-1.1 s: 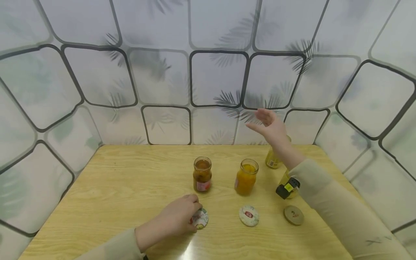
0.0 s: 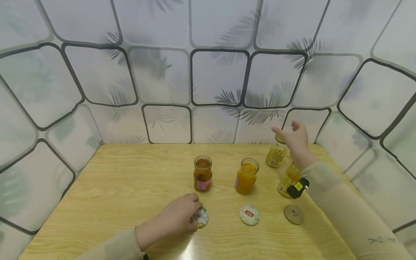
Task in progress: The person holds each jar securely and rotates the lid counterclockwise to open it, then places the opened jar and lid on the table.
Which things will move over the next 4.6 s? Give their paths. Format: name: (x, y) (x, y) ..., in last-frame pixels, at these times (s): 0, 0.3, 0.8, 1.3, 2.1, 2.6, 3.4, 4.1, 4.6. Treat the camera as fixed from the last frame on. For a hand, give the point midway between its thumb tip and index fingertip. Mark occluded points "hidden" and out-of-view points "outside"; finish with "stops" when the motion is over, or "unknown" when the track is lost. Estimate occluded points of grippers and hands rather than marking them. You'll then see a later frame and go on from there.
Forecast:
half-full glass jar of yellow preserves: (277, 152) (277, 152) (277, 152) (277, 152) (277, 152) (277, 152) (276, 151) (274, 150) (271, 145)
gold metal jar lid: (280, 139) (280, 139) (280, 139) (280, 139) (280, 139) (280, 139) (281, 138) (278, 137) (274, 129)
right hand: (283, 122) (286, 125) (285, 123) (283, 131) (277, 147) (277, 148) (273, 150) (270, 150) (265, 143)

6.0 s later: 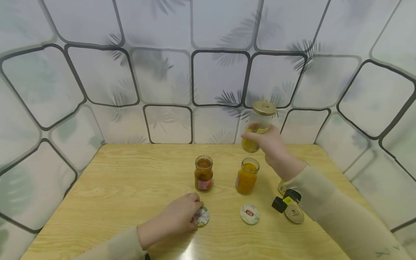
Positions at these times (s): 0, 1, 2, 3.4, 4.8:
half-full glass jar of yellow preserves: (257, 130) (235, 145) (220, 163) (208, 181) (203, 179)
gold metal jar lid: (264, 108) (240, 122) (222, 141) (210, 157) (204, 153)
left hand: (199, 217) (200, 216) (199, 155) (222, 161) (215, 153)
right hand: (245, 131) (223, 149) (210, 168) (198, 183) (194, 181)

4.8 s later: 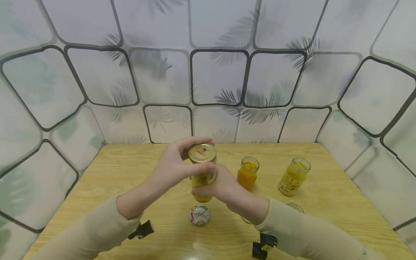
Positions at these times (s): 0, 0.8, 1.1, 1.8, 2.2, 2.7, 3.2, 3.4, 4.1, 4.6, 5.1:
half-full glass jar of yellow preserves: (203, 178) (204, 176) (203, 175) (200, 174) (195, 176) (192, 175) (185, 172) (180, 170) (172, 169) (170, 170) (168, 174)
gold metal jar lid: (202, 152) (190, 153) (186, 154) (174, 160) (166, 168) (156, 184) (155, 206) (155, 211) (154, 213) stops
left hand: (214, 152) (200, 152) (196, 153) (183, 158) (175, 165) (164, 181) (161, 205) (161, 212) (159, 217) stops
right hand: (193, 180) (191, 179) (191, 180) (190, 181) (185, 184) (182, 183) (175, 181) (170, 180) (163, 178) (162, 178) (161, 182)

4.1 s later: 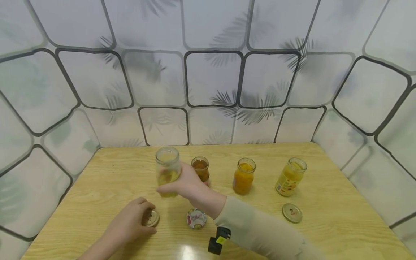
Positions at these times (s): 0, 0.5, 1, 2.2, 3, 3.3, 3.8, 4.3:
half-full glass jar of yellow preserves: (168, 173) (166, 173) (164, 177) (157, 183) (154, 181) stops
right hand: (159, 181) (158, 182) (157, 186) (153, 192) (151, 191) (150, 190) (157, 188) (183, 203)

